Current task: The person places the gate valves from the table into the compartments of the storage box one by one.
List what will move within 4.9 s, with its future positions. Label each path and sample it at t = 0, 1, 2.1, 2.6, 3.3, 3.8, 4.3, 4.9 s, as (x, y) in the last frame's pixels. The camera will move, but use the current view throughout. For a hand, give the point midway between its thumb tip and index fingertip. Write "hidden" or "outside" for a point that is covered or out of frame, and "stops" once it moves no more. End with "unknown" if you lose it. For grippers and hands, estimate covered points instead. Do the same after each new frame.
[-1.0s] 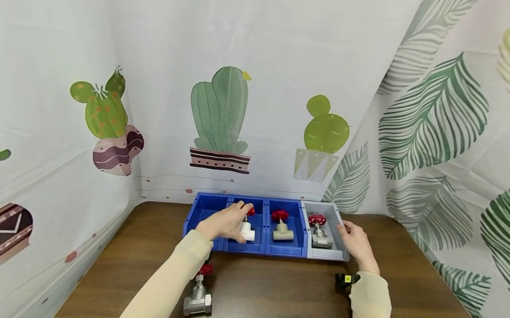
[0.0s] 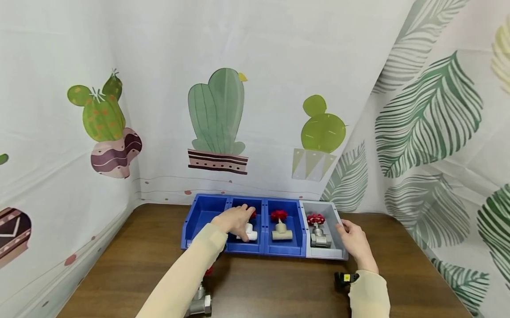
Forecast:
left hand: (255, 227) (254, 227) (256, 221) (251, 231) (232, 244) (222, 256) (213, 265) (208, 281)

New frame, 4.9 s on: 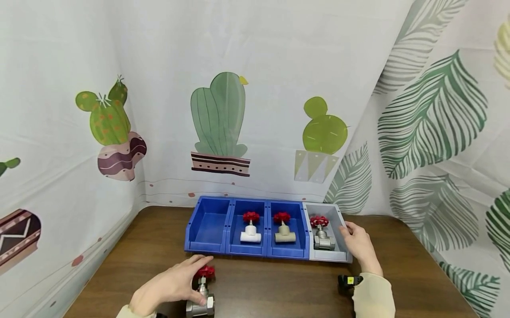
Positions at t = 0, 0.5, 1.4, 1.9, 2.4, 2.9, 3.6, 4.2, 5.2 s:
large steel valve with red handwheel: (202, 293) (202, 293) (203, 295) (204, 295) (205, 294) (205, 291) (202, 259) (208, 230) (213, 226)
left hand: (211, 282) (211, 287) (213, 292) (214, 294) (214, 293) (213, 290) (210, 259) (215, 229) (220, 224)

